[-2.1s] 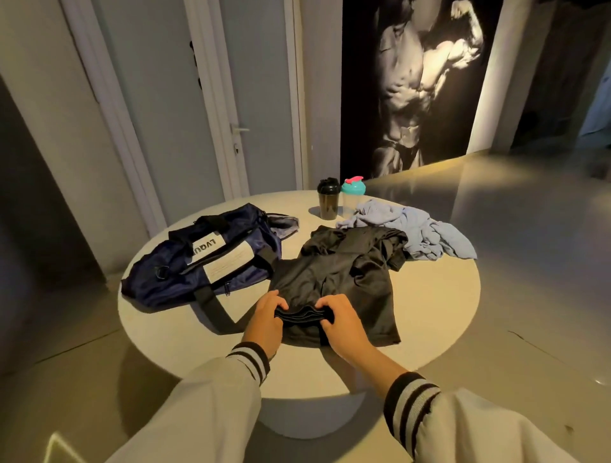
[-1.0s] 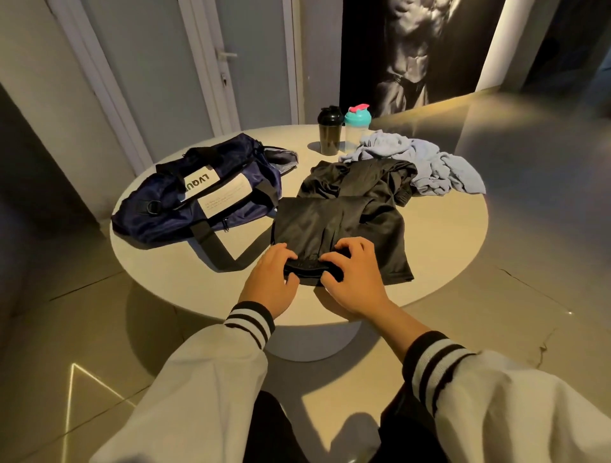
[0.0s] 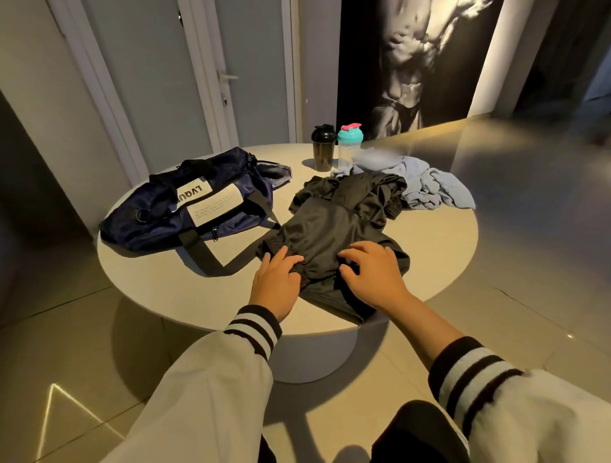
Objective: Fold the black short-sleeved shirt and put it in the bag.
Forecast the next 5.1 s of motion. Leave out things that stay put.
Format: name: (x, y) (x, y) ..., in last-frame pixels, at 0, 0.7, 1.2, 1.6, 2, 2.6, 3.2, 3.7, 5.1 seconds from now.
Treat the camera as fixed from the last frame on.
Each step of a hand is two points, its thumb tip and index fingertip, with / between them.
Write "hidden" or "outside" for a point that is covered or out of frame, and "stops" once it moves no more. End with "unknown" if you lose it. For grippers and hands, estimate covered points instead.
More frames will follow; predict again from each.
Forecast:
black trousers with elastic waistband: (327, 253) (306, 259) (298, 264) (301, 259) (295, 256) (296, 256) (296, 257) (292, 258) (300, 262)
left hand: (291, 271)/(302, 256) (292, 283)/(303, 271) (308, 337)/(308, 295) (286, 302)/(291, 296) (272, 267)/(271, 263) (269, 254)/(261, 254) (282, 282)/(283, 272) (271, 269)/(270, 275) (253, 243)/(255, 235)
right hand: (342, 263)/(340, 254) (321, 284)/(319, 274) (320, 294)/(317, 280) (313, 321)/(311, 281) (313, 266)/(307, 261) (315, 261)/(326, 250) (311, 267)/(310, 263) (318, 278)/(313, 263) (337, 249)/(351, 233)

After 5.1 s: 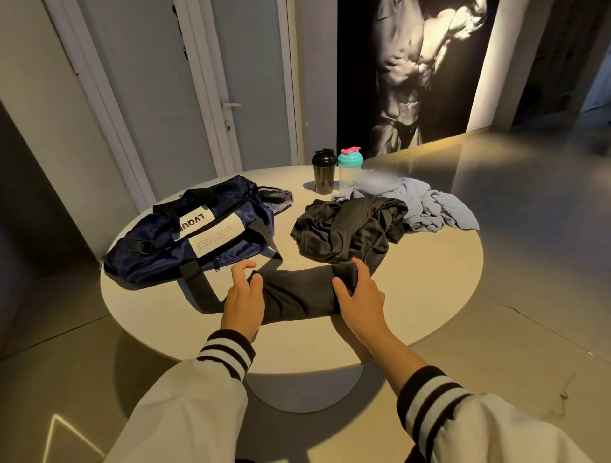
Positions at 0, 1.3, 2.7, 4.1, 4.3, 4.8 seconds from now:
black trousers with elastic waistband: (301, 292) (289, 304) (243, 202) (200, 220) (191, 221) (209, 225)
navy duffel bag: (194, 231) (194, 231) (194, 231) (198, 219) stops
left hand: (253, 274)/(255, 265) (278, 292)/(285, 278) (221, 164)/(222, 173) (193, 200)/(197, 203) (196, 204)/(193, 200) (209, 226)/(210, 217)
right hand: (338, 277)/(352, 260) (309, 293)/(313, 301) (244, 174)/(247, 168) (213, 214)/(219, 214) (202, 205)/(205, 201) (220, 216)/(238, 217)

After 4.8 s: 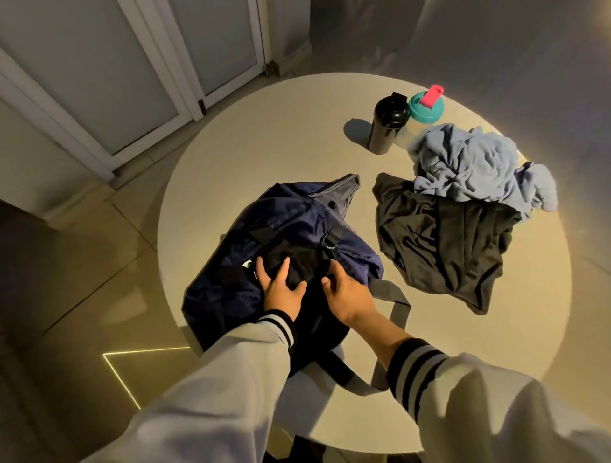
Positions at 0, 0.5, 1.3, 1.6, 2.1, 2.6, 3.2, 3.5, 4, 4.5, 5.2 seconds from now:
black trousers with elastic waistband: (305, 282) (303, 277) (300, 280) (278, 272) (281, 271) (276, 256) (306, 269) stops
navy duffel bag: (277, 267) (276, 269) (285, 263) (285, 265) (289, 260) (285, 257) (291, 256) (288, 257) (287, 257) (289, 258) (289, 262)
left hand: (305, 283)/(291, 258) (327, 305)/(310, 279) (290, 272)/(286, 266) (271, 268)/(252, 248) (271, 253)/(243, 225) (275, 274)/(253, 228) (313, 287)/(284, 248) (320, 304)/(317, 262) (313, 287)/(301, 251) (324, 296)/(327, 271) (333, 292)/(337, 282)
right hand: (324, 277)/(332, 259) (336, 285)/(335, 273) (313, 270)/(307, 254) (281, 266)/(277, 242) (285, 273)/(272, 246) (289, 248)/(284, 227) (332, 279)/(330, 260) (328, 277)/(326, 261) (336, 283)/(336, 282) (341, 292)/(340, 272) (368, 288)/(357, 277)

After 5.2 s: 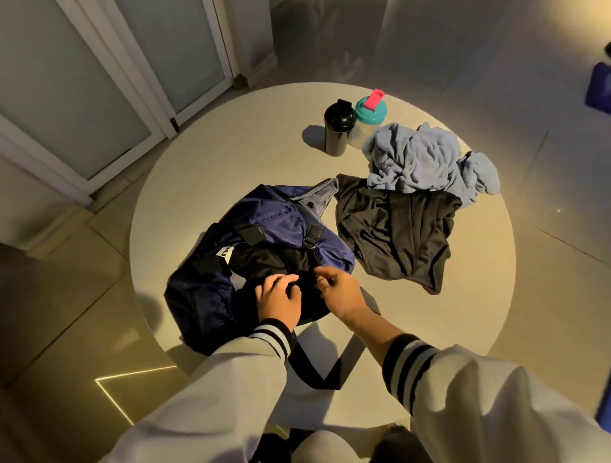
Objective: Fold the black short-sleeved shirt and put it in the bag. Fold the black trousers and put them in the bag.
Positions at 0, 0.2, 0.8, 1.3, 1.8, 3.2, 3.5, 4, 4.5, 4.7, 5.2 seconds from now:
black trousers with white stripes: (399, 229) (399, 229) (406, 230) (410, 244) (418, 280) (428, 329) (421, 330) (393, 322) (399, 315) (407, 334) (413, 346)
navy duffel bag: (256, 264) (257, 267) (261, 279) stops
left hand: (293, 287)/(297, 278) (338, 278)/(343, 269) (406, 277)/(397, 255) (396, 274)/(389, 269) (413, 331)/(406, 319) (453, 363)/(459, 379) (441, 323)/(418, 304) (389, 349)/(381, 339) (416, 336)/(409, 309) (446, 343)/(425, 340) (418, 361)/(417, 348)
right hand: (323, 279)/(315, 271) (366, 271)/(357, 265) (423, 263)/(413, 247) (430, 277)/(418, 278) (432, 300)/(426, 298) (450, 309)/(435, 300) (452, 326)/(446, 332) (452, 298)/(453, 275) (444, 302)/(436, 281) (447, 300)/(443, 277) (446, 336)/(434, 318)

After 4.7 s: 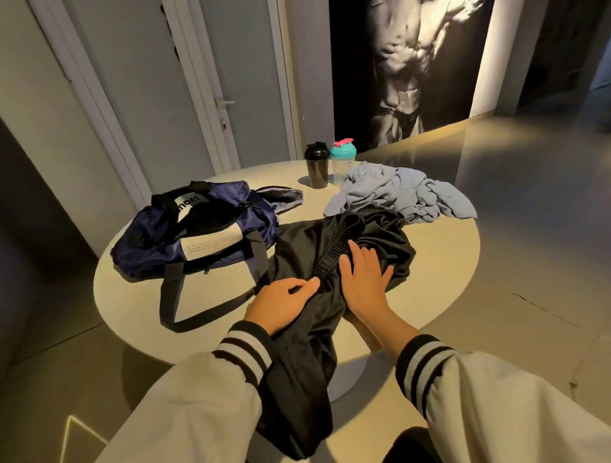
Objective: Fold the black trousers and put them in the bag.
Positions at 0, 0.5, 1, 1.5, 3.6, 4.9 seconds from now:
black trousers with white stripes: (310, 310) (307, 318) (295, 350) (290, 379) (330, 456) (313, 347)
left hand: (318, 279)/(310, 295) (289, 306)/(289, 286) (281, 340)/(276, 318) (269, 366)/(279, 329) (308, 342)/(302, 354) (275, 285)/(297, 257)
right hand: (346, 255)/(353, 241) (325, 279)/(319, 261) (307, 310)/(303, 280) (312, 341)/(316, 302) (334, 351)/(336, 360) (339, 247)/(330, 241)

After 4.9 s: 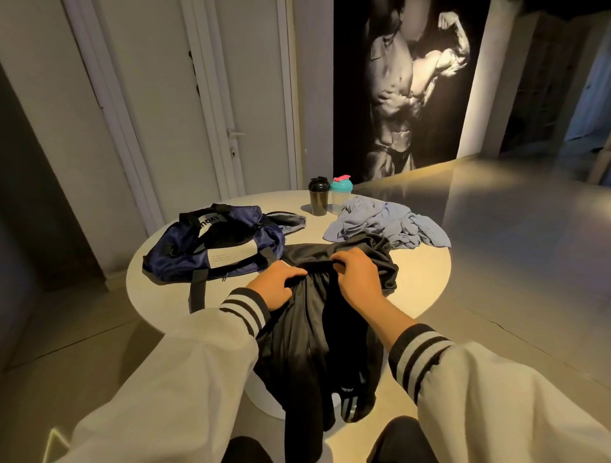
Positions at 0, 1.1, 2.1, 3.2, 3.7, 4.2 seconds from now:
black trousers with white stripes: (315, 339) (314, 353) (292, 365) (325, 431) (314, 403) (303, 347)
left hand: (288, 289)/(305, 269) (293, 273)/(293, 257) (278, 273)/(288, 265) (289, 353)/(298, 347) (271, 298)/(276, 298) (276, 252)/(285, 238)
right hand: (339, 262)/(331, 257) (317, 263)/(315, 256) (321, 273)/(315, 268) (341, 340)/(324, 341) (328, 297)/(319, 286) (315, 244)/(314, 238)

